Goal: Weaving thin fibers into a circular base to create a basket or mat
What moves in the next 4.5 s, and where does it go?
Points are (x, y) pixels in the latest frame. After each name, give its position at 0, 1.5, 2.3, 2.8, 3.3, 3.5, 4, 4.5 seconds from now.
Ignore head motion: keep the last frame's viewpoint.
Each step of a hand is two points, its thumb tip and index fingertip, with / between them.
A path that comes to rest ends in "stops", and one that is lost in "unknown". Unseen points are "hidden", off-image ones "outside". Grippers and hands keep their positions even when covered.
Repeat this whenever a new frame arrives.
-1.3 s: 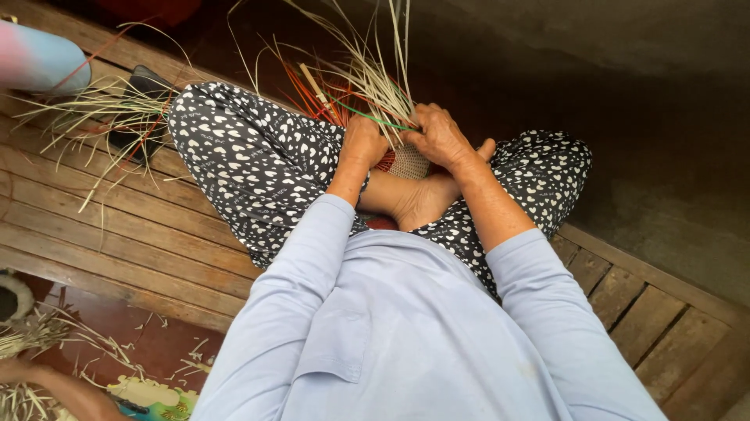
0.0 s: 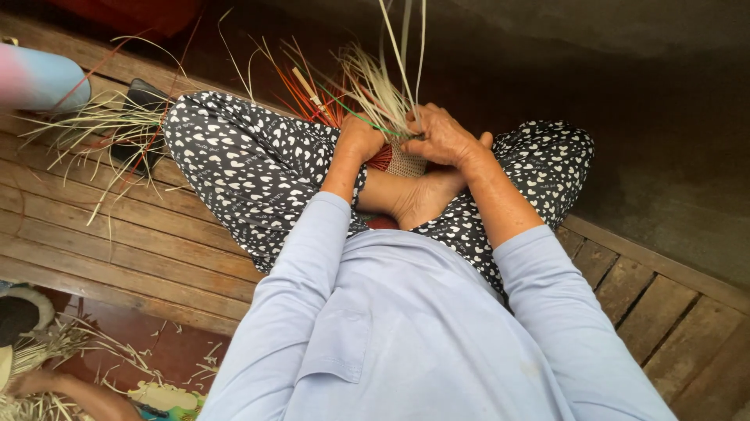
right hand: (398, 148)/(402, 141) (404, 151)/(408, 143) (392, 133)/(399, 128) (395, 121)/(405, 117) (403, 129)/(409, 123) (392, 120)/(404, 111) (403, 126)/(406, 120) (403, 130)/(409, 125)

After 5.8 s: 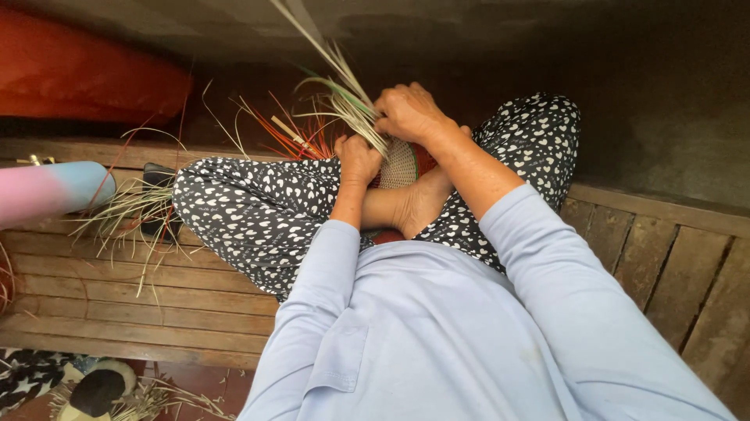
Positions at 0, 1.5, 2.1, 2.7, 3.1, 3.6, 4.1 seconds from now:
right hand: (371, 129)/(382, 122) (387, 138)/(388, 133) (387, 127)/(391, 128) (388, 139)/(389, 137) (386, 138)/(389, 136) (364, 110)/(365, 109) (386, 134)/(398, 141)

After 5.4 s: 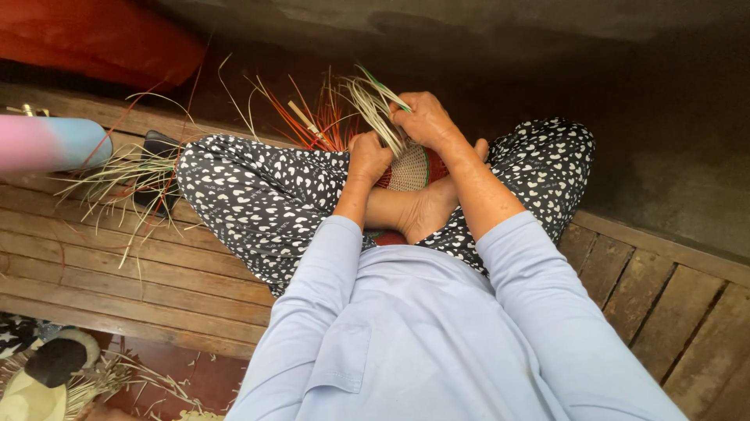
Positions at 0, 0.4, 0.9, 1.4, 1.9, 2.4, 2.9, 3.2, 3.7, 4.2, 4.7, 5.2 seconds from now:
left hand: (396, 142)/(389, 146) (386, 146)/(386, 148) (385, 144)/(383, 147) (387, 144)/(385, 146) (403, 147)/(396, 149) (394, 141)/(391, 147) (395, 139)/(394, 145) (403, 139)/(402, 144) (397, 136)/(394, 143) (405, 137)/(395, 145) (403, 137)/(399, 147) (414, 136)/(401, 137)
right hand: (391, 118)/(390, 117) (401, 146)/(404, 138) (406, 155)/(419, 152) (388, 125)/(397, 120) (400, 132)/(403, 127) (412, 147)/(410, 140) (404, 129)/(404, 127) (414, 134)/(416, 128) (407, 135)/(409, 130) (394, 119)/(398, 122) (408, 126)/(412, 126) (414, 131)/(417, 130)

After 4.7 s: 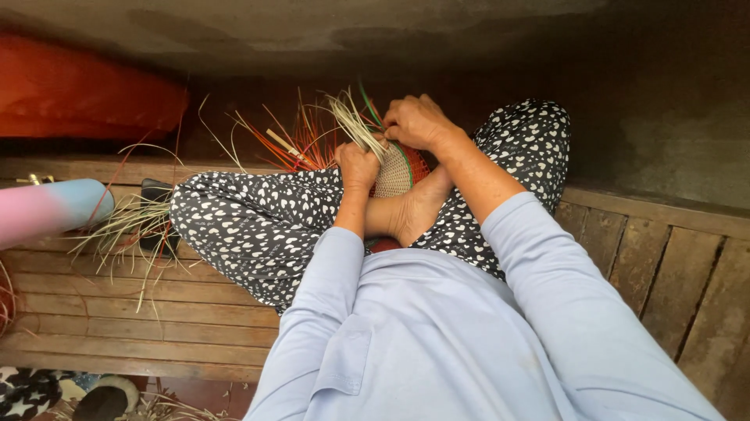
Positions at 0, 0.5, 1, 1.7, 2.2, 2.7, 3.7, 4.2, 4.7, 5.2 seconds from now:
round woven straw base with loose fibers: (393, 174) (392, 175) (393, 175) (393, 175) (393, 174) (383, 176) (369, 180) (379, 173) (391, 167) (389, 169)
left hand: (381, 144)/(379, 153) (393, 140)/(382, 143) (378, 144)/(374, 155) (381, 139)/(376, 149) (376, 133)/(373, 140) (331, 104)/(329, 116) (285, 65)/(279, 60) (258, 94)/(192, 98) (379, 156)/(367, 154) (367, 151)/(348, 148)
right hand: (383, 132)/(388, 131) (389, 136)/(392, 134) (390, 120)/(395, 120) (390, 143)/(390, 142) (344, 117)/(345, 119) (382, 181)/(385, 171) (489, 238)/(463, 258) (540, 254)/(571, 261) (387, 139)/(387, 113) (396, 125)/(395, 120)

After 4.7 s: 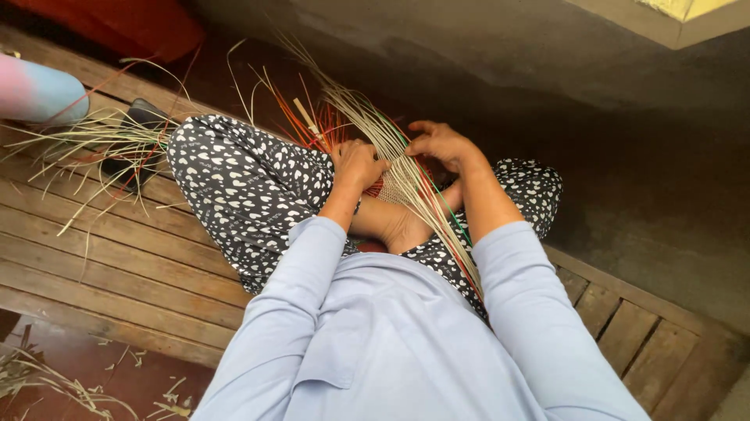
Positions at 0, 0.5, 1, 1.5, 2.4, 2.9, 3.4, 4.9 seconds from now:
left hand: (389, 164)/(376, 159) (383, 156)/(365, 147) (410, 135)/(408, 136) (377, 118)/(374, 116) (426, 185)/(434, 180) (406, 147)/(407, 144) (411, 149)/(404, 148) (398, 142)/(396, 141)
right hand: (404, 152)/(408, 129) (416, 142)/(414, 137) (415, 143)/(412, 145) (411, 143)/(405, 144) (567, 117)/(566, 114) (398, 138)/(406, 141) (385, 159)/(387, 158) (403, 133)/(415, 145)

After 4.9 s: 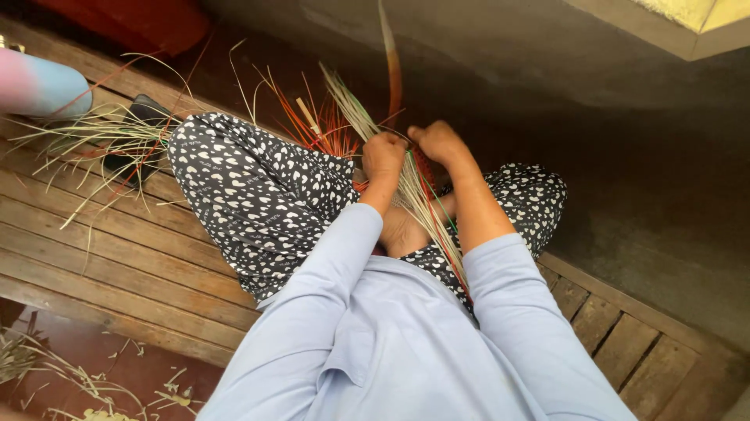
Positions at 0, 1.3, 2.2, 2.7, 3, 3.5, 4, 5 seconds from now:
round woven straw base with loose fibers: (397, 178) (398, 180) (392, 182) (390, 184) (390, 183) (391, 181) (396, 165) (388, 144)
left hand: (403, 141)/(400, 140) (395, 134)/(389, 138) (369, 169)/(361, 164) (365, 168)/(361, 167) (364, 166)/(362, 167) (237, 118)/(237, 115) (176, 58)/(175, 50) (382, 105)/(375, 103)
right hand: (408, 132)/(419, 144) (404, 125)/(406, 127) (409, 139)/(407, 139) (409, 139)/(407, 141) (407, 139)/(405, 141) (407, 140)/(406, 144) (417, 118)/(421, 131) (437, 159)/(452, 136)

